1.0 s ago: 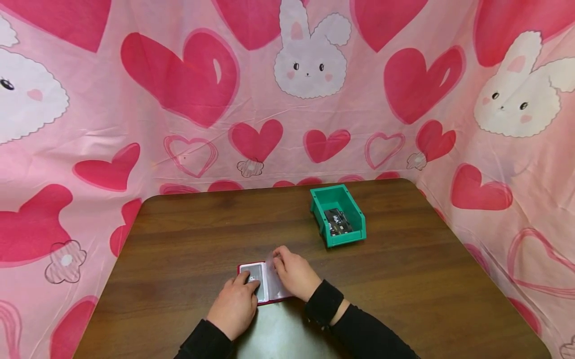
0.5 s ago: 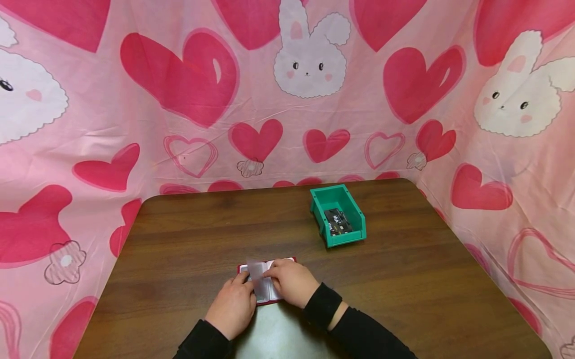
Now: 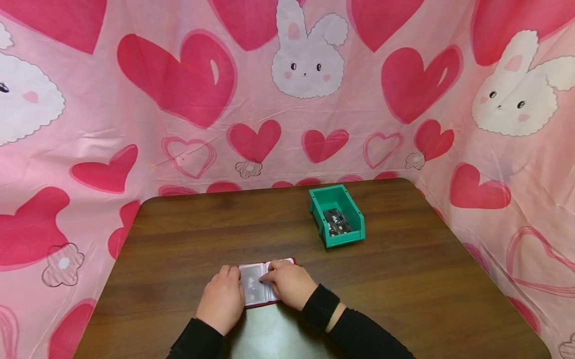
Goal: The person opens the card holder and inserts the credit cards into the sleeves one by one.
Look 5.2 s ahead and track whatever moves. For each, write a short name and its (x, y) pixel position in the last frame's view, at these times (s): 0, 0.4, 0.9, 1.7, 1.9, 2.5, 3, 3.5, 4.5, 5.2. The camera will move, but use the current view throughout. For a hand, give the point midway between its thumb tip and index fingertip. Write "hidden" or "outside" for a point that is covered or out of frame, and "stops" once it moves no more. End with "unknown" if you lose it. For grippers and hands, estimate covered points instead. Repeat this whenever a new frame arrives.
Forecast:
black VIP card: (336, 221) (336, 221) (336, 221) (336, 221) (336, 221) (333, 220) (333, 219) (334, 216) (280, 262) (276, 273)
left hand: (236, 284) (257, 292) (266, 300) (267, 301) (267, 301) (267, 301) (268, 302) (268, 302) (265, 298) (251, 294)
right hand: (259, 286) (262, 282) (267, 274) (329, 223) (329, 228) (332, 223) (331, 222) (337, 211) (278, 254) (273, 266)

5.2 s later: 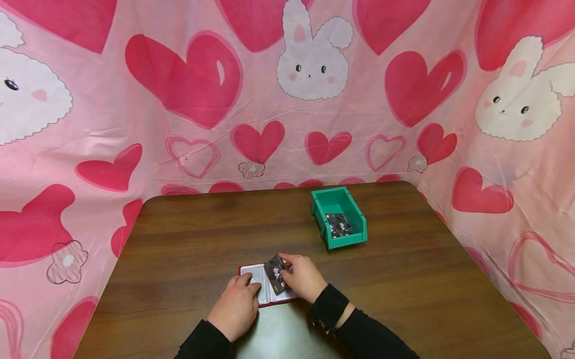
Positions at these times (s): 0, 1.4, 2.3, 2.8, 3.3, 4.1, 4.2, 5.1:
black VIP card: (278, 273) (268, 281) (258, 283) (257, 283) (255, 283) (255, 283) (255, 283) hidden
right hand: (275, 267) (268, 274) (259, 277) (260, 278) (275, 282) (267, 272) (268, 264) (264, 283)

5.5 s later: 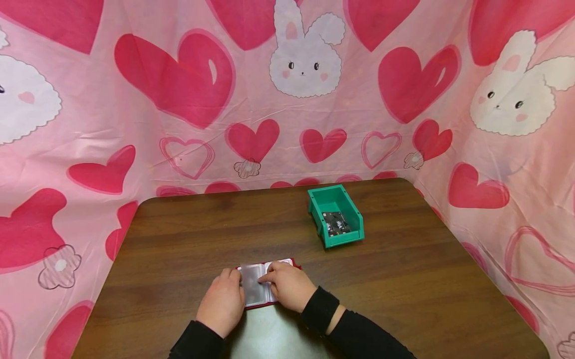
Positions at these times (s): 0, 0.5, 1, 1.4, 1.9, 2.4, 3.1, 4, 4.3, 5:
black VIP card: (336, 224) (336, 224) (336, 224) (336, 224) (336, 224) (332, 220) (332, 220) (337, 213) (326, 208) (274, 270)
left hand: (236, 286) (257, 292) (265, 300) (265, 301) (266, 302) (266, 302) (267, 302) (267, 303) (266, 302) (259, 297)
right hand: (259, 286) (261, 281) (266, 277) (291, 240) (329, 226) (326, 225) (332, 223) (340, 206) (331, 203) (274, 260)

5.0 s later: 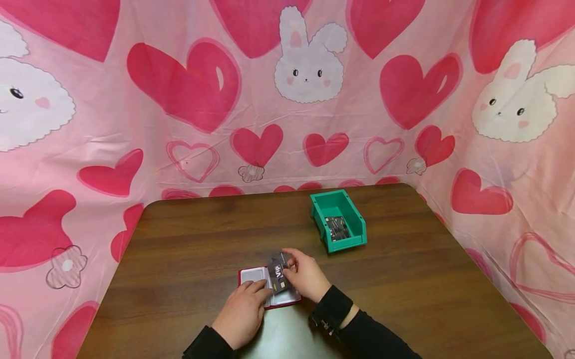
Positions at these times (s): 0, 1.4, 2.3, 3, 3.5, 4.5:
black VIP card: (279, 273) (268, 284) (259, 287) (254, 286) stops
left hand: (263, 300) (249, 298) stops
right hand: (278, 263) (269, 278) (260, 280) (277, 285) (268, 280) (265, 283)

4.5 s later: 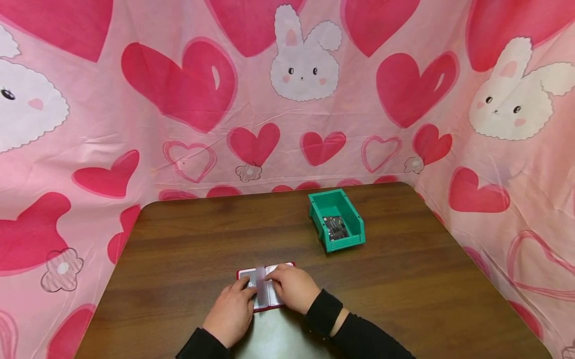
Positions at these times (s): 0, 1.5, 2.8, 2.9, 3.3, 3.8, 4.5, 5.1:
black VIP card: (335, 228) (335, 228) (334, 224) (334, 224) (334, 224) (335, 219) (295, 244) (278, 276)
left hand: (249, 299) (268, 306) (269, 307) unknown
right hand: (263, 283) (289, 250) (332, 230) (333, 229) (333, 226) (338, 212) (297, 235) (274, 268)

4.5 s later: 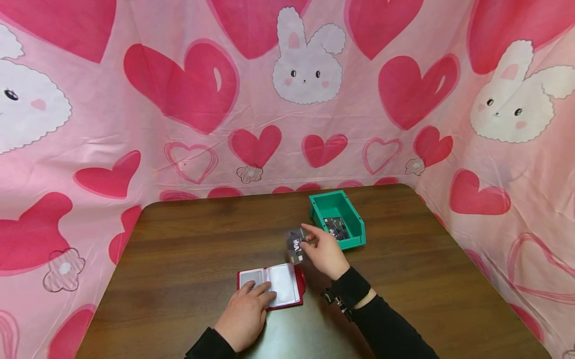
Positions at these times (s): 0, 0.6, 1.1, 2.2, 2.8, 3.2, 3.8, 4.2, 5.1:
black VIP card: (296, 245) (279, 277) (274, 282) (260, 289) (255, 289) (253, 289) (253, 289) (253, 289) hidden
left hand: (268, 305) (254, 300) (253, 301) (250, 297) (251, 298) (252, 299) (253, 299) (252, 299) (237, 288)
right hand: (298, 236) (275, 269) (272, 273) (260, 281) (258, 281) (272, 287) (267, 283) (267, 264) (259, 290)

